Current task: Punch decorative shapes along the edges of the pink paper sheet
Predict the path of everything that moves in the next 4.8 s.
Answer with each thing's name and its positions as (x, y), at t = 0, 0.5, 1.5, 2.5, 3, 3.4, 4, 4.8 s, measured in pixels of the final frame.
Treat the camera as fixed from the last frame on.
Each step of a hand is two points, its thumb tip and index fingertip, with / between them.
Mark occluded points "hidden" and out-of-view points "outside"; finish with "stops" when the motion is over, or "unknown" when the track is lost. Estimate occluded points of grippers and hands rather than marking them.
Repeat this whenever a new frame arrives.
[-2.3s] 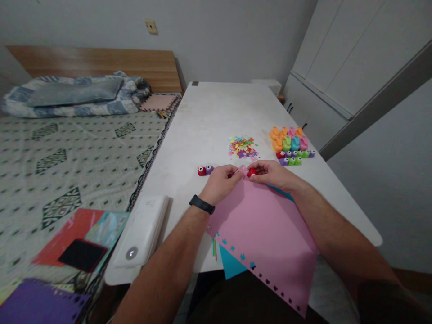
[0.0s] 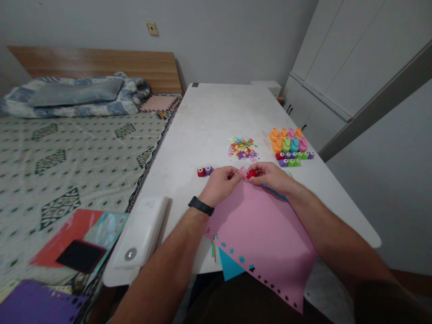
small red craft punch: (251, 174) (251, 173) (250, 173) (254, 172) (255, 168) (261, 177) (265, 171) (263, 174)
left hand: (245, 173)/(242, 180) (244, 174)/(240, 180) (242, 174)/(240, 180) (242, 174)/(239, 180) (242, 174)/(239, 180) (242, 174)/(239, 179) (244, 173)/(245, 175) (248, 183)/(250, 180)
right hand: (248, 182)/(248, 175) (248, 182)/(247, 176) (249, 180)/(246, 175) (252, 178)/(250, 173) (253, 172)/(251, 168) (257, 173)/(254, 174) (255, 177)/(256, 178) (253, 179)/(253, 181)

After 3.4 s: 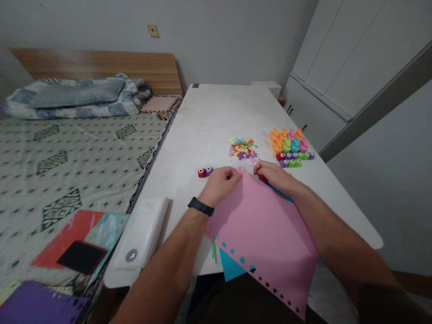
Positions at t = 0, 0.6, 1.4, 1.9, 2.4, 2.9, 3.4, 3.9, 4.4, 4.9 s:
left hand: (242, 174)/(240, 180) (245, 174)/(246, 176) (249, 184)/(251, 180) (246, 187)/(251, 182) (247, 185)/(251, 183) (250, 187)/(252, 182) (245, 187)/(249, 182) (245, 188)/(250, 185) (246, 188)/(250, 186) (249, 188)/(250, 188)
right hand: (258, 173)/(255, 175) (255, 177)/(257, 178) (254, 180)/(254, 182) (253, 181)/(254, 182) (252, 181)/(254, 183) (252, 181)/(254, 183) (252, 183)/(253, 183) (252, 184)/(252, 184) (252, 183)/(251, 182) (254, 187)/(252, 185)

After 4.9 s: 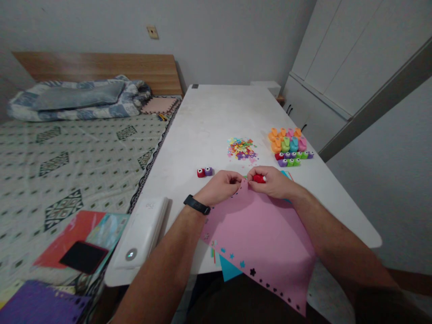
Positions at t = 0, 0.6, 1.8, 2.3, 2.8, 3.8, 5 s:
small red craft punch: (259, 179) (262, 175) (266, 168) (260, 176) (261, 176) (261, 176) (298, 145)
left hand: (247, 187)/(248, 188) (244, 175)/(244, 178) (245, 182)/(241, 188) (247, 181)/(239, 189) (247, 186)/(242, 188) (247, 187)/(243, 189) (244, 181)/(234, 190)
right hand: (252, 186)/(250, 185) (253, 181)/(252, 180) (256, 168)/(253, 172) (249, 181)/(248, 181) (251, 183)/(250, 179) (252, 183)/(250, 179) (294, 151)/(298, 140)

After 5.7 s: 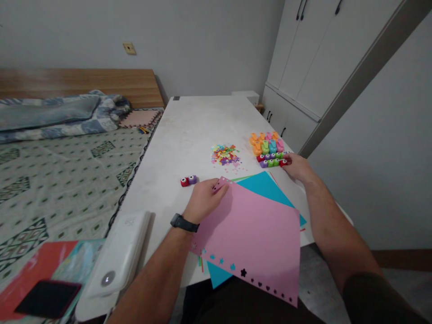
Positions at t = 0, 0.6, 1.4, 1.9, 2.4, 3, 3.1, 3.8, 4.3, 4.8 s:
pink paper sheet: (248, 234) (248, 235) (250, 234) (250, 240) (249, 238) (244, 224) stops
small purple craft punch: (193, 180) (193, 180) (193, 180) (193, 181) (203, 166) (233, 174) (232, 174) (233, 175) (233, 177) (233, 174)
right hand: (283, 166)/(282, 158) (281, 167)/(283, 157) (276, 152)/(281, 143) (195, 179)/(193, 170) (202, 166)/(204, 164) (233, 180)/(229, 169) stops

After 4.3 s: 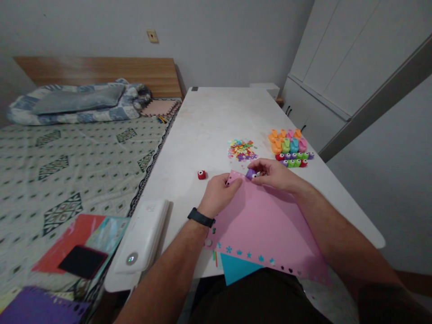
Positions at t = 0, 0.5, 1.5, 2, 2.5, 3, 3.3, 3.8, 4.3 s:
small purple craft punch: (251, 175) (252, 171) (250, 177) (250, 178) (252, 178) (251, 178) (250, 177) (254, 165) (253, 164)
right hand: (253, 181)/(249, 169) (253, 179)/(250, 167) (251, 185)/(245, 174) (251, 186)/(246, 176) (250, 186)/(247, 178) (249, 186)/(247, 179) (249, 184)/(246, 177) (255, 161)/(251, 166) (254, 161)/(251, 165)

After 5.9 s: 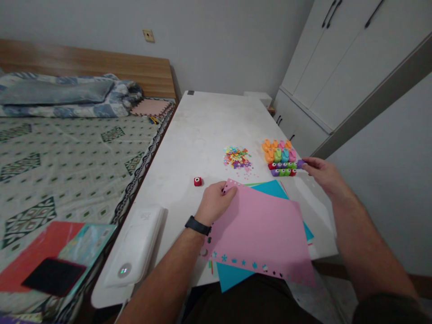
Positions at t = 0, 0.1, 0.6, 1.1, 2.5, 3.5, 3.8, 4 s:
small purple craft punch: (300, 164) (304, 168) (301, 172) stops
small red craft punch: (198, 181) (198, 181) (198, 181) (198, 181) (241, 172) (250, 182) stops
right hand: (300, 165)/(300, 161) (305, 168)/(304, 164) (298, 173)/(299, 168) (301, 168)/(305, 164) (241, 174)/(241, 168) (250, 189)/(246, 179) stops

